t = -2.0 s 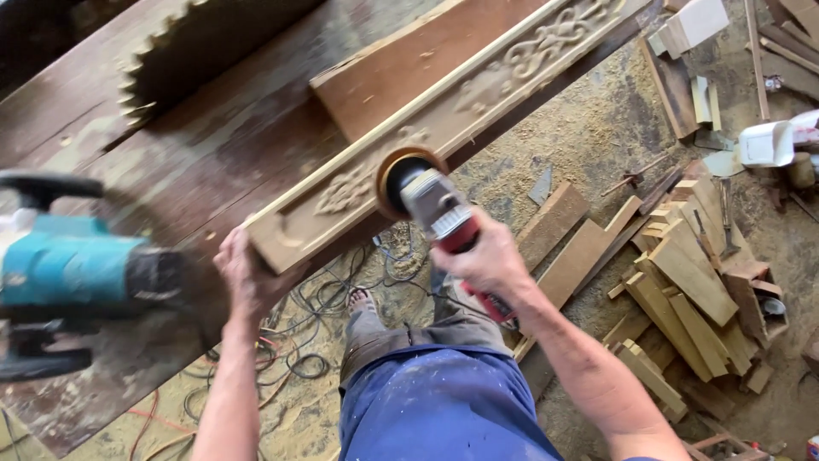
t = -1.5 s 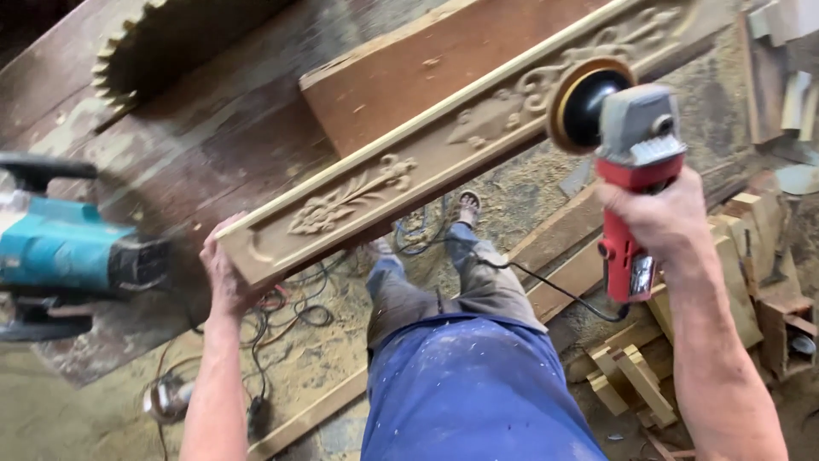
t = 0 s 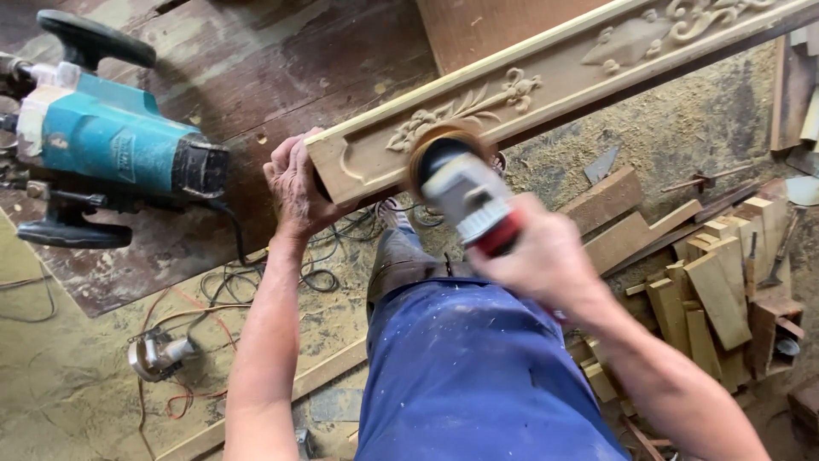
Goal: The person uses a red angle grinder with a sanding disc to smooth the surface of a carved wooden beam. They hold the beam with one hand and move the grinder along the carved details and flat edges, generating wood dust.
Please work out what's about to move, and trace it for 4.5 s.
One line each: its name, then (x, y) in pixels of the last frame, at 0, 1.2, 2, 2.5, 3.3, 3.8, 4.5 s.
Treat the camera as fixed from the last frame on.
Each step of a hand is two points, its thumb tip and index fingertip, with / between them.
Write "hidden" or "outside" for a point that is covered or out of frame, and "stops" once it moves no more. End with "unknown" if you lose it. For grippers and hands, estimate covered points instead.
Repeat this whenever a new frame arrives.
red angle grinder with sanding disc: (484, 220) (730, 140) (759, 121) (740, 125) (751, 129) (446, 233) (739, 140)
carved wooden beam: (601, 58) (560, 78) (550, 83) (538, 86) (537, 77) (568, 49) (524, 80)
left hand: (361, 195)/(319, 136) (342, 138)/(300, 132) (339, 140)/(298, 135) (332, 141)/(294, 135) (327, 133)/(307, 130) (328, 129)/(300, 124) (323, 147)/(293, 139)
right hand: (458, 260)/(494, 223) (695, 169)/(712, 141) (736, 160)/(740, 122) (725, 164)/(726, 127) (695, 163)/(727, 147) (441, 264)/(460, 222) (699, 160)/(714, 123)

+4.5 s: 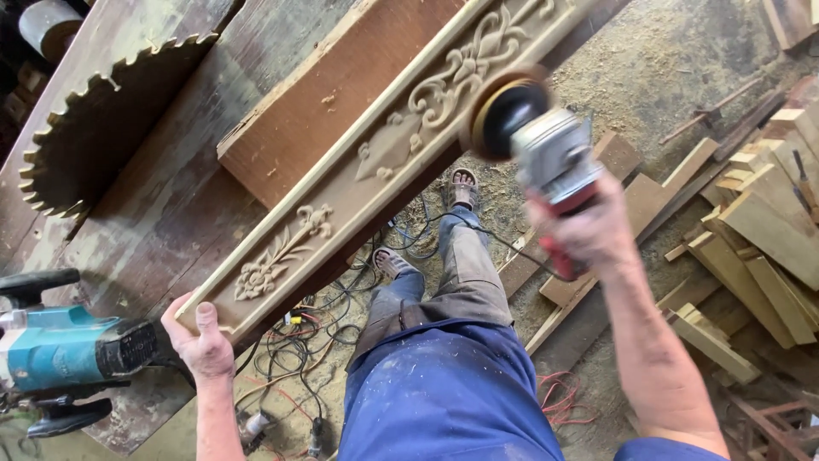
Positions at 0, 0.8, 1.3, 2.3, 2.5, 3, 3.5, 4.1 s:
red angle grinder with sanding disc: (561, 177) (418, 269) (295, 369) (329, 342) (390, 296) (633, 108) (612, 108) outside
carved wooden beam: (390, 151) (392, 140) (368, 167) (405, 130) (412, 123) (399, 159) (391, 178) (388, 190)
left hand: (205, 303)/(191, 297) (196, 303)/(210, 274) (230, 282)/(221, 263) (199, 287)/(219, 269) (190, 293)/(214, 278) (178, 308)/(187, 298) (179, 311)/(187, 303) (182, 316)/(193, 309)
right hand: (529, 208)/(532, 167) (405, 308)/(419, 274) (294, 415)/(315, 363) (326, 379)/(343, 336) (370, 335)/(389, 297) (594, 149)/(598, 119) (586, 169)/(592, 117) (649, 31)/(663, 23)

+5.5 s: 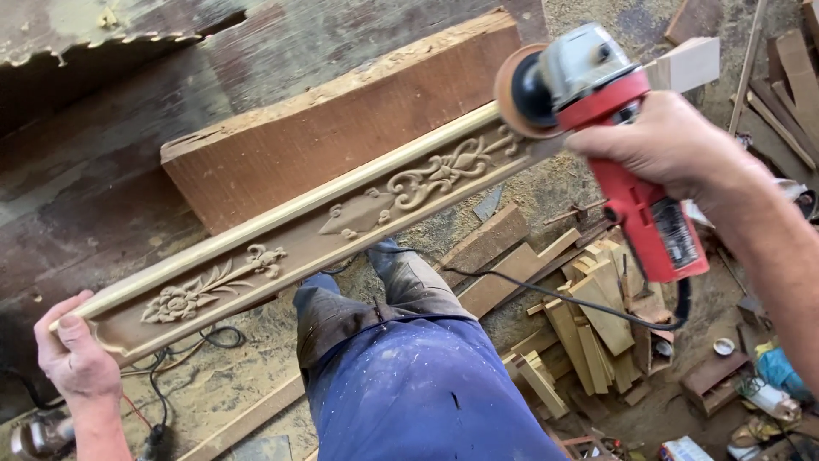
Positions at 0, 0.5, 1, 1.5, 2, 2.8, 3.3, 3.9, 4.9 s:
red angle grinder with sanding disc: (605, 115) (510, 149) (253, 258) (86, 356) (232, 290) (590, 126) (227, 263) (68, 328) (551, 155)
carved wooden beam: (358, 211) (371, 208) (339, 205) (301, 238) (325, 220) (372, 208) (338, 210) (285, 226) (372, 207)
left hand: (65, 312)/(80, 301) (82, 310)/(94, 295) (108, 333)/(97, 285) (128, 297)/(113, 278) (62, 320)/(102, 283) (66, 331)/(98, 289) (123, 326)/(114, 280) (115, 310)/(109, 288) (83, 328)/(101, 299)
right hand: (573, 153)/(591, 155) (493, 193)/(511, 198) (257, 295)/(281, 303) (77, 409)/(112, 369) (227, 345)/(248, 330) (562, 158)/(581, 155) (225, 306)/(248, 306) (65, 384)/(104, 369) (520, 178)/(538, 172)

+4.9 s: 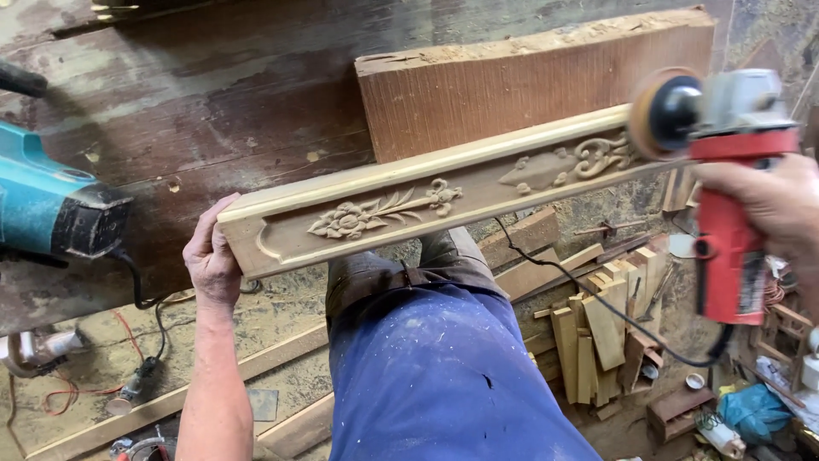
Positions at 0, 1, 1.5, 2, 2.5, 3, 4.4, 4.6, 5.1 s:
red angle grinder with sanding disc: (736, 154) (294, 266) (514, 226) (719, 181) (731, 161) (511, 198) (609, 202) (696, 180) outside
carved wooden beam: (525, 169) (518, 166) (526, 163) (492, 167) (488, 169) (502, 170) (503, 168) (492, 171) (471, 178)
left hand: (224, 225)/(233, 202) (240, 210)/(242, 191) (227, 215)/(225, 174) (215, 222)/(205, 187) (211, 229)/(202, 192) (249, 216)/(243, 188) (231, 224)/(229, 191) (225, 231)/(212, 194) (210, 235)/(193, 201)
right hand: (694, 170)/(708, 168) (280, 317)/(323, 270) (486, 258)/(508, 237) (678, 202)/(683, 200) (695, 176)/(696, 185) (480, 233)/(498, 224) (574, 230)/(581, 228) (656, 203)/(663, 202) (778, 185)/(778, 182)

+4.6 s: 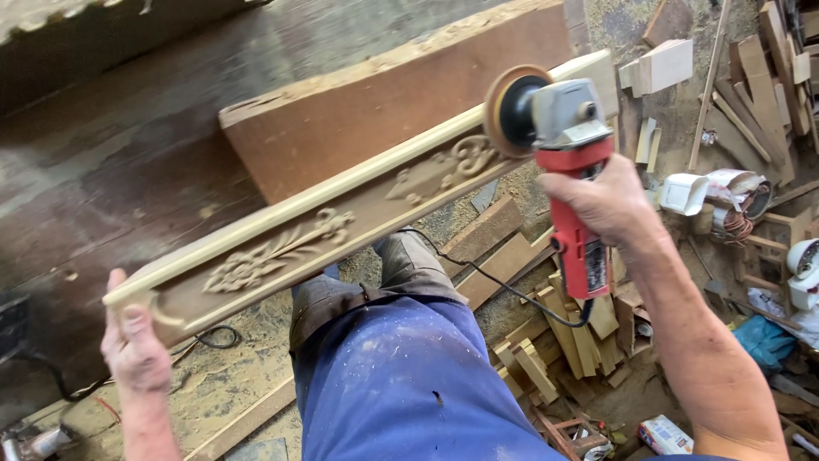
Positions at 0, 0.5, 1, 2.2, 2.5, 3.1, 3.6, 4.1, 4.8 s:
red angle grinder with sanding disc: (571, 154) (682, 115) (622, 130) (249, 314) (373, 237) (618, 119) (288, 258) (166, 325) (166, 307)
carved wooden beam: (403, 182) (393, 191) (406, 187) (390, 187) (400, 183) (414, 187) (401, 185) (354, 217) (360, 207)
left hand: (129, 308)/(115, 272) (114, 315)/(101, 283) (123, 313)/(114, 282) (167, 294)/(156, 264) (137, 326)/(146, 271) (127, 333)/(147, 276) (179, 294)/(166, 262) (177, 293)/(160, 266) (172, 299)/(157, 266)
right hand: (542, 183)/(551, 180) (652, 140)/(654, 137) (593, 158)/(601, 156) (224, 367)/(258, 324) (357, 277)/(370, 269) (590, 140)/(598, 136) (267, 299)/(300, 296) (163, 384)/(189, 361) (156, 356)/(191, 342)

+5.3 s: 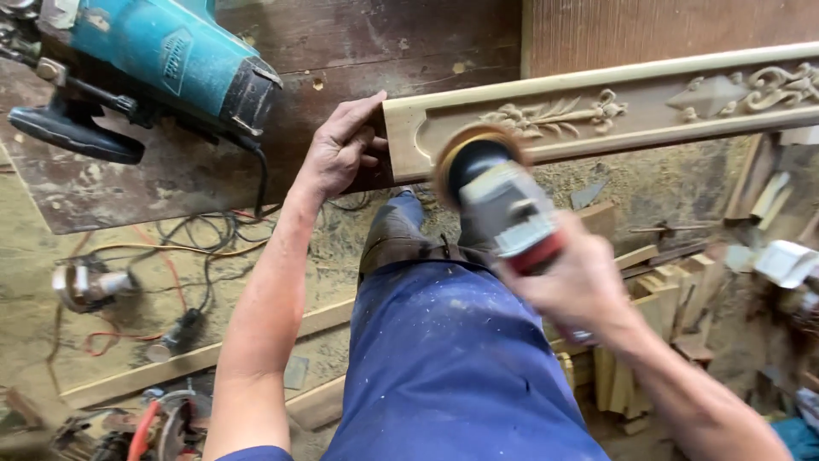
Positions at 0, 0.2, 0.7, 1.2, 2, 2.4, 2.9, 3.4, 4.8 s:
red angle grinder with sanding disc: (522, 237) (445, 249) (597, 216) outside (579, 229) (458, 238) (656, 297) (588, 238) (818, 168)
carved wooden beam: (678, 100) (681, 101) (642, 97) (571, 107) (623, 95) (622, 92) (654, 88) (653, 80) (575, 100)
left hand: (370, 129)/(382, 95) (363, 130)/(376, 93) (359, 101)/(369, 102) (375, 102)/(329, 95) (370, 93)/(373, 94) (376, 204)/(331, 81) (411, 183)/(364, 64) (374, 108)/(335, 44) (370, 120)/(345, 61)
right hand: (492, 269)/(531, 232) (447, 293)/(469, 249) (568, 244)/(599, 225) outside (546, 245)/(584, 223) (436, 263)/(473, 233) (611, 285)/(644, 288) (550, 251)/(593, 232) (777, 168)/(811, 142)

